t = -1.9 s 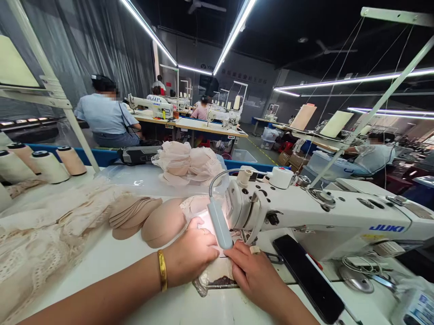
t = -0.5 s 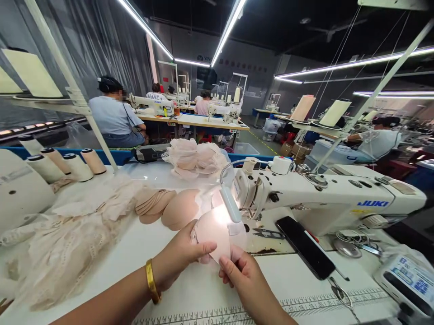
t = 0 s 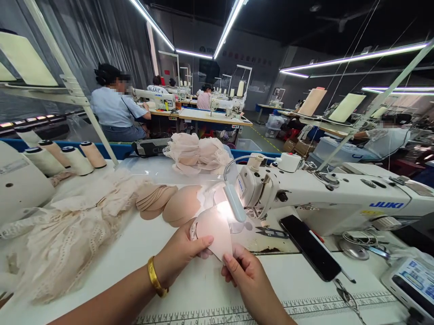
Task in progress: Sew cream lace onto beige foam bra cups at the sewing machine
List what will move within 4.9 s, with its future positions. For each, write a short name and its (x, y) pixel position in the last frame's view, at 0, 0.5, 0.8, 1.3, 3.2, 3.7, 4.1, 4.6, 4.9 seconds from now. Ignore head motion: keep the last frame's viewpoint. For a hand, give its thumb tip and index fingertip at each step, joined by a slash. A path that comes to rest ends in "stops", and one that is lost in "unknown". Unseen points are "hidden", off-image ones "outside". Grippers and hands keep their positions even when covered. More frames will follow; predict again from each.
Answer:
lace-covered beige bra cup: (214, 232) (213, 230) (213, 230) (201, 227) hidden hidden hidden hidden hidden
cream lace piece: hidden hidden hidden hidden hidden (82, 214) (106, 232) (147, 260) (181, 239)
dark metal scissors: (271, 232) (271, 232) (271, 232) (271, 232) (271, 232) (271, 232) (265, 230) (262, 242) (247, 252)
left hand: (219, 236)/(211, 238) (218, 246)/(214, 227) (218, 246)/(215, 226) (204, 251)/(214, 254) unknown
right hand: (224, 251)/(223, 267) (220, 255)/(228, 272) (221, 255)/(229, 274) (221, 265)/(234, 275) unknown

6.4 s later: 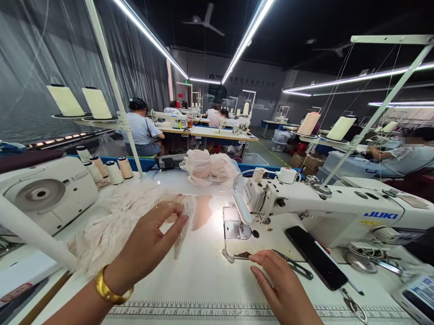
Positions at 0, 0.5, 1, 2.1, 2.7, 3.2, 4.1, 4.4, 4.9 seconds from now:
cream lace piece: (180, 221) (216, 266) (214, 266) (224, 260) (220, 243) (221, 223) (225, 220) (223, 212) (222, 210)
beige foam bra cup: hidden hidden hidden (215, 270) (219, 237) (229, 230) (233, 230) (231, 222) (229, 218)
left hand: (189, 220)/(188, 224) (210, 253)/(216, 253) (217, 239)/(215, 245) (222, 250)/(213, 255) (206, 236)/(202, 240) (222, 240)/(227, 250) (233, 238)/(235, 244) (240, 231)/(238, 236) (239, 230)/(239, 235)
right hand: (255, 267)/(249, 260) (235, 251)/(233, 251) (228, 242)/(227, 250) (231, 232)/(230, 243) (238, 243)/(233, 245) (242, 240)/(237, 250) (251, 242)/(242, 243) (254, 241)/(241, 235) (255, 241)/(243, 238)

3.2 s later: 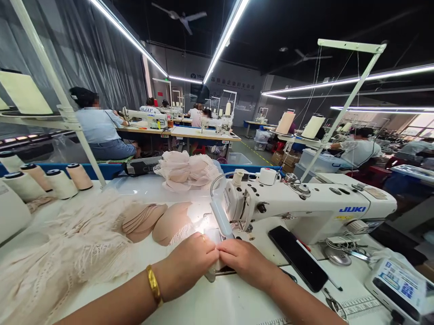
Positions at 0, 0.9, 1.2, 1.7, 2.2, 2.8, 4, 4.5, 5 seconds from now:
cream lace piece: (200, 237) (205, 232) (203, 222) (202, 221) (203, 216) (193, 285) (197, 287) (202, 279) (221, 283)
beige foam bra cup: (209, 246) (214, 243) (211, 234) (209, 230) (208, 223) (195, 288) (206, 287) (212, 283) (225, 270)
left hand: (201, 260)/(206, 272) (214, 254)/(216, 261) (221, 245)/(219, 250) (220, 243)/(221, 249) (217, 236)/(217, 243) (191, 280)/(199, 282) (193, 268)/(201, 265) (209, 285)/(217, 300) (204, 282)/(213, 290)
right hand: (224, 255)/(218, 268) (234, 255)/(224, 258) (237, 253)/(223, 248) (238, 253)/(225, 251) (238, 250)/(229, 254) (206, 297)/(207, 279) (216, 291)/(222, 252) (223, 312)/(223, 264) (237, 252)/(225, 259)

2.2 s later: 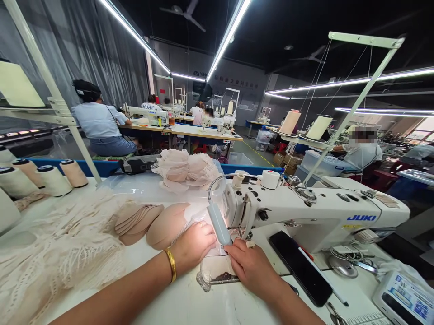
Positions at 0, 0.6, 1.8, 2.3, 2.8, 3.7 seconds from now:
cream lace piece: (201, 218) (185, 298) (189, 300) (196, 292) (217, 292) (221, 291)
beige foam bra cup: (205, 226) (188, 300) (200, 299) (206, 296) (222, 279) (221, 272)
left hand: (214, 241)/(215, 247) (183, 294)/(193, 293) (186, 281)/(195, 275) (202, 304)/(211, 320) (199, 291)/(208, 301) (205, 284)/(208, 294)
right hand: (236, 256)/(227, 259) (199, 311)/(202, 288) (211, 304)/(220, 258) outside/(219, 271) (236, 259)/(223, 265) (238, 256)/(225, 261)

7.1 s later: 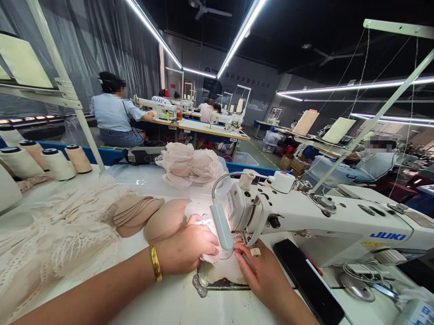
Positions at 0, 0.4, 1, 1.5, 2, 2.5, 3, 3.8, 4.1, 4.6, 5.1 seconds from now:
cream lace piece: (216, 244) (216, 246) (213, 244) (207, 238) (204, 223) stops
beige foam bra cup: (220, 251) (220, 251) (216, 247) (211, 241) (208, 225) stops
beige foam bra cup: hidden hidden hidden hidden hidden hidden hidden hidden hidden (138, 216) (166, 287)
left hand: (200, 252)/(209, 261) (200, 256)/(208, 263) (204, 257)/(213, 259) (210, 275)/(205, 281) (216, 253)/(210, 259) (173, 319)/(176, 293) outside outside/(175, 308) outside (124, 207)/(133, 204) (152, 261)/(145, 267)
right hand: (240, 253)/(232, 251) (242, 249)/(235, 249) (243, 252)/(238, 253) (234, 271)/(227, 278) (234, 259)/(224, 253) (243, 257)/(234, 251) unknown

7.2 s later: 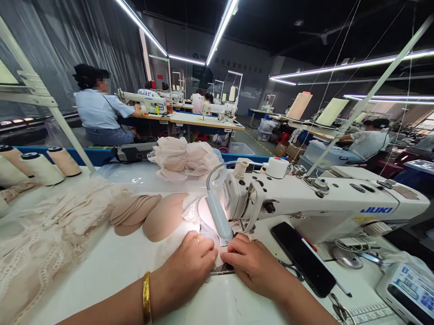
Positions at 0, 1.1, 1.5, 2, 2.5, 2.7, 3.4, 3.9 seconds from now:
cream lace piece: (203, 239) (183, 227) (185, 222) (161, 276) (181, 319) (161, 324) (181, 309) (220, 300)
beige foam bra cup: (213, 250) (206, 229) (204, 222) (188, 271) (184, 321) outside (192, 315) (219, 278)
left hand: (207, 256)/(211, 266) (215, 242)/(214, 246) (213, 238)/(213, 239) outside/(210, 311) (164, 284)/(180, 286) (164, 296)/(180, 283) (184, 286)/(201, 289) (191, 324)/outside
right hand: (235, 256)/(227, 266) (235, 250)/(219, 242) (236, 249)/(221, 245) (205, 266)/(207, 243) unknown

